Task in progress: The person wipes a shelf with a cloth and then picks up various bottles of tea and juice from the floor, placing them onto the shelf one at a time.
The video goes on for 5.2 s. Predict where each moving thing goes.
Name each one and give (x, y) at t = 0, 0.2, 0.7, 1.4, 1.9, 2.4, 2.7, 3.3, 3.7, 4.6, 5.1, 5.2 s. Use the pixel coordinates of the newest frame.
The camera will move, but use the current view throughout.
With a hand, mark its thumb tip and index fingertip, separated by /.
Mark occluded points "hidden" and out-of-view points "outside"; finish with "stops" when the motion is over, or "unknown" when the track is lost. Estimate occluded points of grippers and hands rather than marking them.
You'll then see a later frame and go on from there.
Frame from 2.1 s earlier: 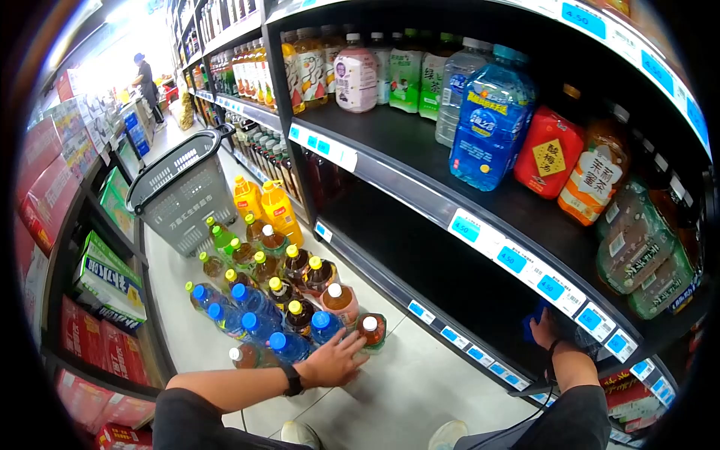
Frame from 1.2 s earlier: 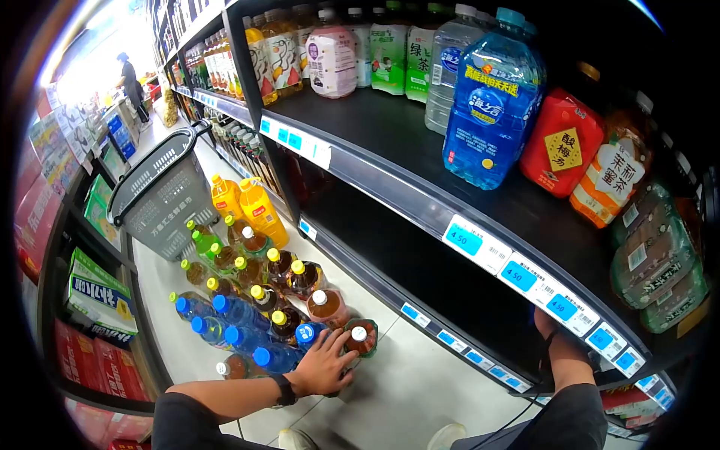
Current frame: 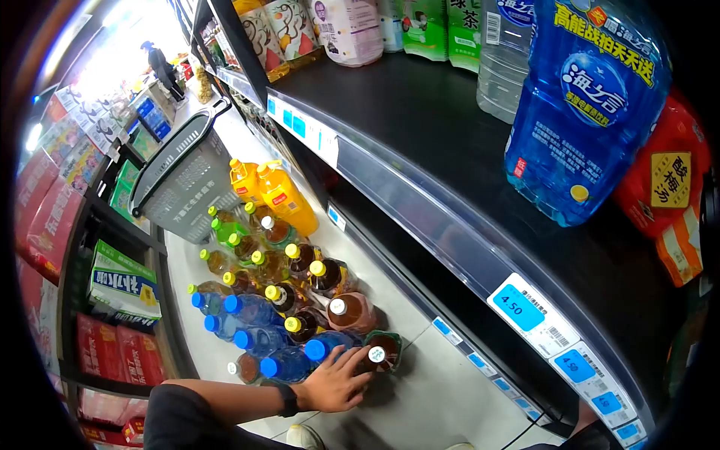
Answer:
blue cloth: hidden hidden hidden (449, 269) (453, 296) (519, 327) (522, 345) (546, 335) (555, 342) (553, 344) (556, 338) (555, 337)
left hand: (362, 392)/(372, 372) (361, 392)/(371, 372) (362, 391)/(369, 372) (362, 393)/(371, 374) (356, 393)/(361, 375) (362, 390)/(367, 373) (358, 397)/(364, 379) (356, 394)/(358, 376) (355, 392)/(359, 374) (339, 353)/(336, 331) (342, 348)/(335, 332) (341, 347)/(335, 332)

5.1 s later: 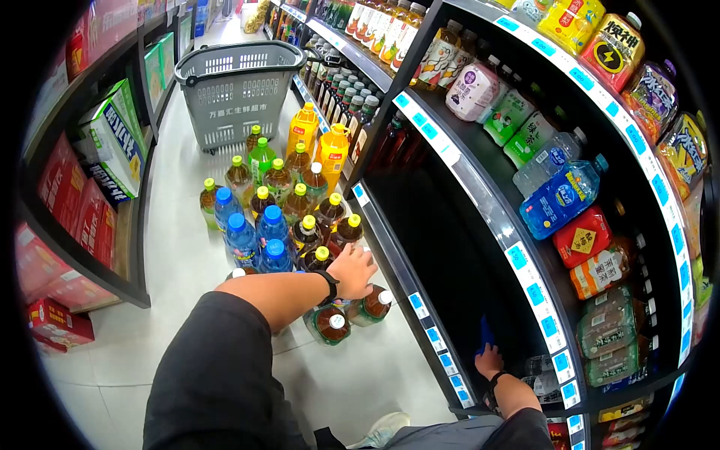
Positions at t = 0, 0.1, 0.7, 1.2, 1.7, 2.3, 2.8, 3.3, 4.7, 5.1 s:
blue cloth: (486, 340) (485, 339) (487, 337) (486, 340) (487, 340) (484, 341) (477, 299) (480, 273) (427, 228) (424, 225)
left hand: (370, 282)/(367, 269) (369, 282)/(367, 268) (369, 282)/(369, 268) (373, 287)/(371, 272) (366, 288)/(367, 269) (369, 275)/(372, 264) (372, 276)/(373, 265) (373, 277)/(375, 264) (366, 258)/(372, 236) (318, 238)/(316, 218)
right hand: (479, 353)/(489, 342) (479, 353)/(489, 341) (479, 353)/(489, 342) (478, 353)/(487, 344) (483, 351)/(486, 341) (475, 349)/(488, 338) (480, 291)/(487, 288) (475, 265)/(489, 269) (407, 228)/(422, 219) (406, 228)/(422, 218)

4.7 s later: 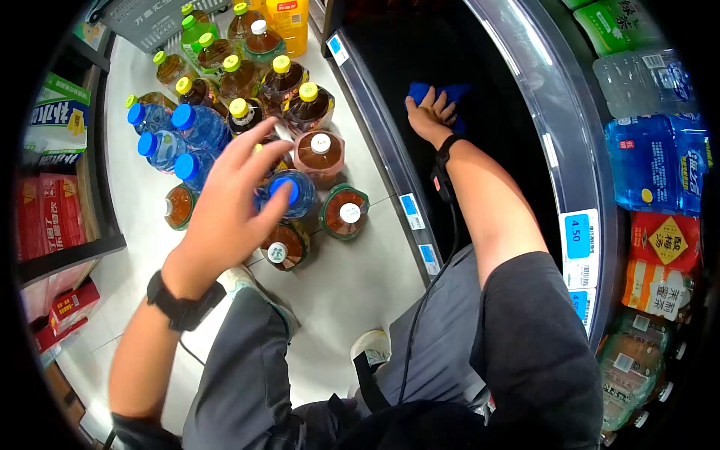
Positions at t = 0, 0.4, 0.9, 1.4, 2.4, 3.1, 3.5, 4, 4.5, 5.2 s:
blue cloth: (439, 99) (435, 93) (441, 76) (448, 61) (366, 32) (378, 47) (413, 107) (415, 108) (416, 106) (470, 100)
left hand: (280, 186)/(289, 142) (186, 173)/(181, 138) (121, 233)/(120, 206) (106, 280)/(105, 260) (121, 256)/(125, 238) (112, 262)/(114, 242) (107, 264)/(108, 242) (110, 271)/(111, 250) (110, 273)/(111, 252) (114, 286)/(116, 268)
right hand: (408, 97)/(434, 85) (406, 96)/(434, 83) (417, 75)/(443, 65) (431, 54)/(452, 51) (350, 36)/(349, 25) (360, 60)/(362, 42) (392, 123)/(406, 99) (394, 124)/(405, 101) (395, 120)/(406, 98) (460, 98)/(484, 99)

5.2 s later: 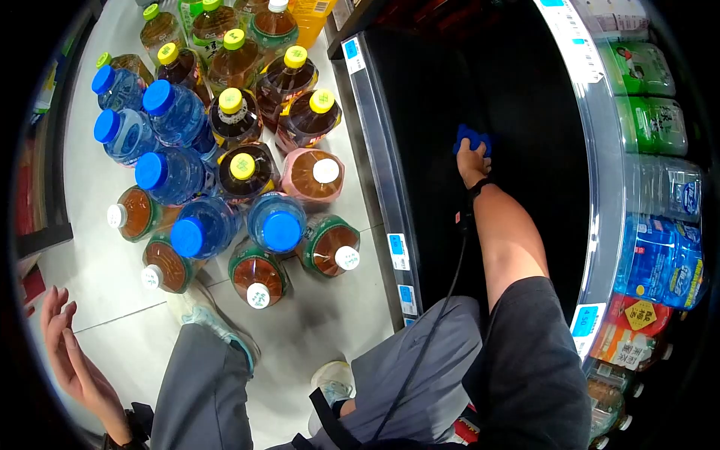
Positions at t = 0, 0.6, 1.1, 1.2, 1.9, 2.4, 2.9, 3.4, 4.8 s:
blue cloth: (471, 139) (472, 146) (438, 197) (441, 219) (456, 258) (437, 234) (432, 236) (436, 239) (427, 147)
left hand: (64, 332)/(64, 306) (37, 281)/(48, 259) (305, 318)/(333, 310) (336, 339)/(357, 329) (434, 260)/(450, 244) (432, 254)/(447, 242) (435, 255)/(448, 237) (438, 259)/(453, 242) (436, 179)/(454, 170)
right hand: (463, 136)/(484, 140) (464, 139)/(483, 138) (424, 213)/(444, 188) (423, 241)/(448, 214) (410, 359)/(423, 341) outside outside outside (568, 409)/(577, 408)

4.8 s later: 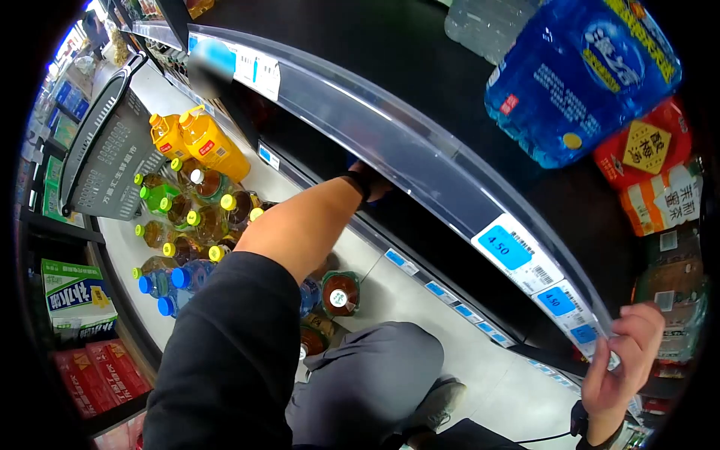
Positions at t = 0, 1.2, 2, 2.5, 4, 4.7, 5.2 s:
blue cloth: (366, 169) (311, 124) (339, 93) (345, 93) (405, 106) (460, 175) (355, 105)
left hand: (392, 185)/(403, 165) (326, 119)/(322, 104) (351, 83)/(351, 72) (356, 81)/(342, 70) (420, 99)/(418, 89) (476, 187)/(482, 178) (370, 102)/(371, 91)
right hand: (605, 343)/(612, 340) (551, 266)/(568, 194) (575, 312)/(617, 236) (584, 318)/(625, 249) (567, 308)/(596, 225) (541, 288)/(573, 213) (529, 289)/(561, 209)

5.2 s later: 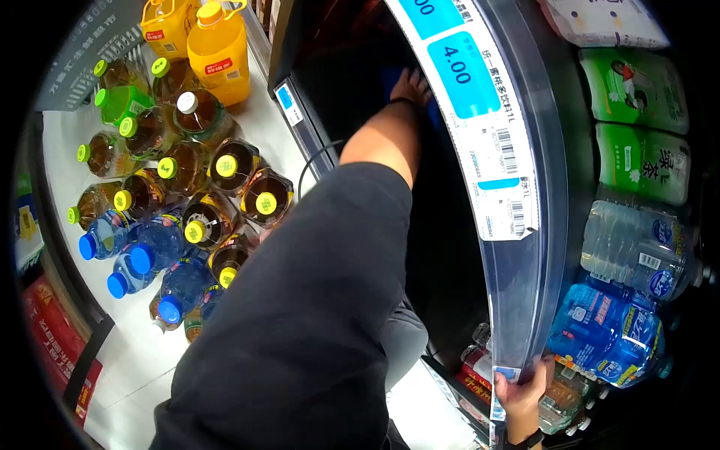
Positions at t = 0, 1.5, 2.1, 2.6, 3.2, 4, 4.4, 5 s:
blue cloth: (407, 88) (319, 83) (386, 202) (323, 105) (402, 285) (395, 269) (387, 257) (398, 244)
left hand: (426, 99)/(432, 85) (322, 99)/(344, 79) (367, 193)/(392, 189) (313, 100)/(336, 85) (406, 291)/(404, 287) (409, 269)/(407, 264) (400, 257)/(397, 251) (418, 236)/(437, 240)
right hand: (493, 376)/(538, 355) (497, 367)/(533, 342) (505, 364)/(538, 347) (505, 365)/(536, 345) (505, 371)/(533, 355) (501, 424)/(493, 421) (500, 445)/outside outside

